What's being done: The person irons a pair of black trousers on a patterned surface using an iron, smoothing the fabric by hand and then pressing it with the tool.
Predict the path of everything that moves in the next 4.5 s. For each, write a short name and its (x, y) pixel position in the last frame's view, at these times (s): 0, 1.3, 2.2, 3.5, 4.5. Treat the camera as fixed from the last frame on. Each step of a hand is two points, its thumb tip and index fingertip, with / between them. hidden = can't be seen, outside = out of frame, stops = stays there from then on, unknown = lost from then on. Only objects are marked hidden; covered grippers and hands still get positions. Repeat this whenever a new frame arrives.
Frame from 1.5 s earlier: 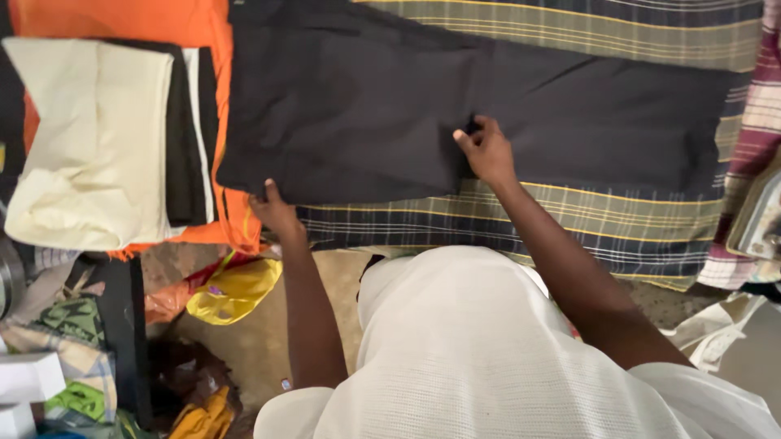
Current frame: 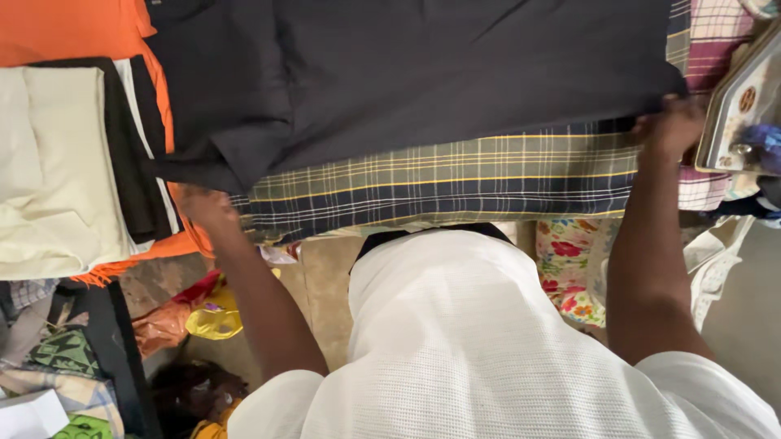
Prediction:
black trousers: (409, 67) (418, 90) (418, 96) (408, 74) (405, 78)
left hand: (177, 180)/(185, 160) (199, 169)/(175, 177) outside (380, 50)/(354, 12) (411, 77)/(392, 35)
right hand: (669, 94)/(677, 101) (662, 130)/(684, 133) (656, 31)/(661, 23) (649, 61)/(670, 63) (659, 55)/(666, 72)

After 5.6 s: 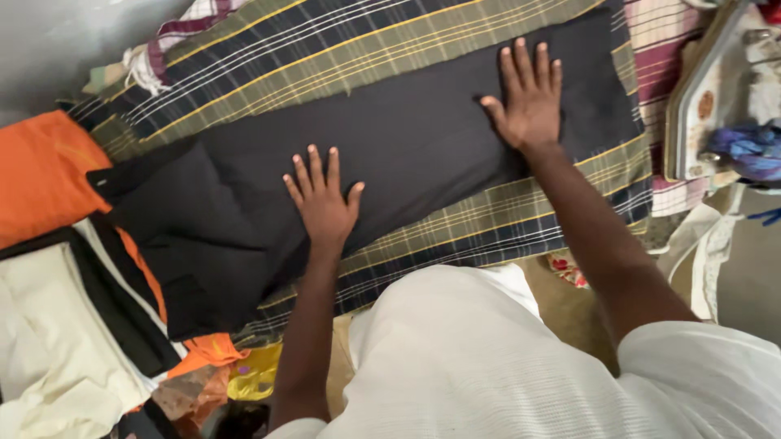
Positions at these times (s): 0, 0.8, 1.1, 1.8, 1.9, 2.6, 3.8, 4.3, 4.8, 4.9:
black trousers: (364, 161) (337, 154) (310, 176) (347, 157) (348, 156) (347, 154) (339, 155) stops
left hand: (361, 182)/(331, 150) (262, 301)/(266, 298) (217, 312)/(193, 318) (193, 308)/(187, 302) (196, 308)/(189, 303) (337, 197)/(309, 180) (417, 140)/(396, 99) (279, 148)/(247, 125) (284, 97)/(272, 103) (284, 96)/(271, 100)
right hand: (477, 100)/(504, 49) (586, 114)/(598, 113) (564, 99)/(560, 115) (607, 96)/(616, 76) (602, 102)/(612, 82) (592, 78)/(604, 66) (409, 133)/(413, 90) (513, 54)/(537, 10) (563, 10)/(569, 6) (564, 8)/(571, 4)

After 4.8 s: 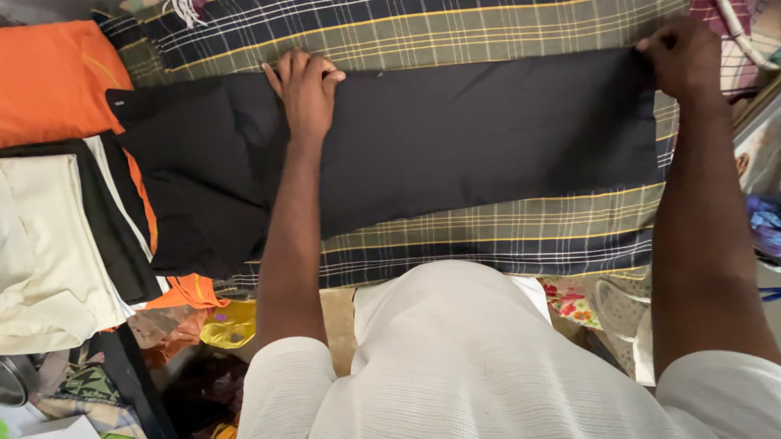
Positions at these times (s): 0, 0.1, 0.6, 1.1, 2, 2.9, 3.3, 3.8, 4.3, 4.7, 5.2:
black trousers: (378, 146) (379, 146) (372, 143) (359, 149) (359, 149) (359, 149) (359, 149) (359, 149) (359, 149) (375, 144) (368, 145)
metal iron with black handle: (759, 165) (759, 165) (759, 165) (759, 165) (759, 165) (778, 176) (696, 160) (523, 130) (517, 117) (516, 120) (515, 124)
left hand: (346, 74)/(331, 76) (346, 72)/(332, 73) (343, 66)/(330, 64) (440, 139)/(425, 103) (448, 143)/(429, 96) (460, 150)/(441, 105) (462, 146)/(441, 100) (445, 145)/(433, 114) (388, 96)/(368, 78) (384, 73)/(379, 61) (459, 95)/(439, 69)
right hand: (649, 52)/(656, 49) (650, 51)/(659, 48) (644, 42)/(655, 38) (588, 53)/(605, 29) (498, 135)/(529, 84) outside (733, 171)/(740, 179) (531, 142)/(535, 141) (518, 119)/(528, 123) (516, 122)/(528, 126) (516, 126)/(522, 123)

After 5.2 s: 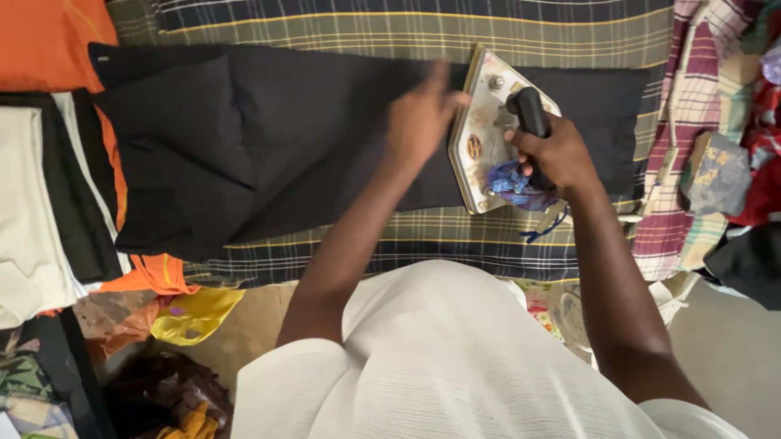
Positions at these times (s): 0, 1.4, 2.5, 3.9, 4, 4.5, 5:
metal iron with black handle: (503, 134) (453, 156) (616, 145) (584, 119) (584, 119) (584, 126) (500, 158)
left hand: (456, 97)/(439, 67) (327, 152)/(297, 127) (332, 148)/(305, 123) (330, 144)/(305, 119) (330, 146)/(304, 121) (327, 156)/(301, 131) (300, 202)/(293, 193)
right hand: (509, 135)/(513, 133) (465, 174)/(464, 150) (646, 164)/(653, 148) (777, 185)/(772, 185) outside (594, 126)/(619, 107) (516, 172)/(524, 149)

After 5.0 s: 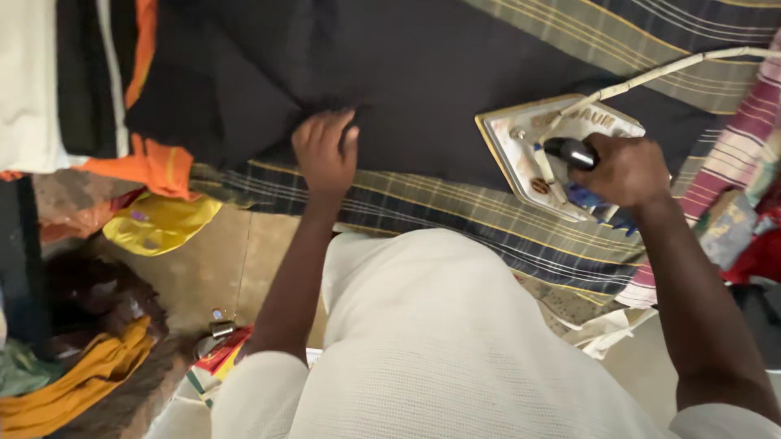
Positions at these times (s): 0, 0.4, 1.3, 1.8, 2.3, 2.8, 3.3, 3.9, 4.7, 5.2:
black trousers: (397, 79) (391, 82) (390, 75) (387, 80) (389, 82) (387, 72) (397, 83) (397, 83) (384, 81) (377, 76)
metal iron with black handle: (555, 152) (464, 83) (449, 61) (442, 95) (355, 75) (469, 109) (595, 137) (513, 139) (482, 125) (458, 83)
left hand: (351, 127)/(345, 115) (247, 141)/(240, 139) (218, 128)/(207, 121) (200, 130)/(198, 121) (197, 133)/(197, 123) (189, 136)/(189, 130) (186, 139)/(190, 139) (386, 63)/(377, 14) (451, 2)/outside outside
right hand: (571, 168)/(586, 148) (470, 80)/(491, 58) (454, 59)/(477, 32) (449, 105)/(455, 77) (351, 93)/(356, 66) (477, 123)/(484, 98) (616, 137)/(635, 131) (522, 144)/(530, 131) (478, 134)/(492, 120) (443, 81)/(468, 76)

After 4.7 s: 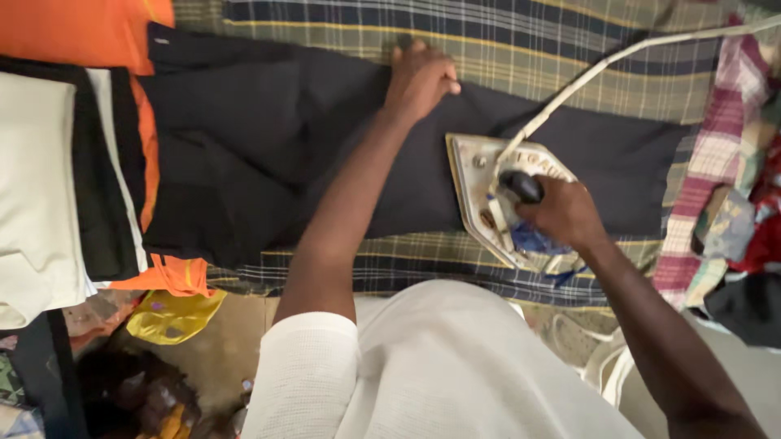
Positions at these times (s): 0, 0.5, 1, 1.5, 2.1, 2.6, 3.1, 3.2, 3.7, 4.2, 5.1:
black trousers: (397, 152) (391, 152) (399, 150) (414, 157) (414, 165) (402, 161) (373, 152) (362, 152) (364, 144) (372, 141) (351, 153)
metal iron with black handle: (512, 195) (482, 164) (410, 140) (404, 133) (613, 176) (656, 169) (548, 168) (524, 173) (463, 171) (451, 165) (362, 194)
left hand: (459, 87)/(449, 82) (384, 79)/(369, 50) (278, 33)/(264, 31) (280, 51)/(266, 46) (287, 67)/(275, 64) (329, 218)/(323, 215) (221, 238)/(204, 233) (216, 238)/(197, 235) (228, 235)/(219, 226) (228, 223)/(224, 212) (221, 239)/(185, 247)
right hand: (515, 211)/(523, 192) (474, 172)/(495, 159) (397, 148)/(419, 130) (398, 139)/(406, 123) (626, 183)/(636, 163) (689, 168)/(707, 166) (575, 179)/(576, 157) (549, 181)/(549, 160) (481, 175)/(481, 154) (472, 166)/(473, 146) (375, 200)/(374, 177)

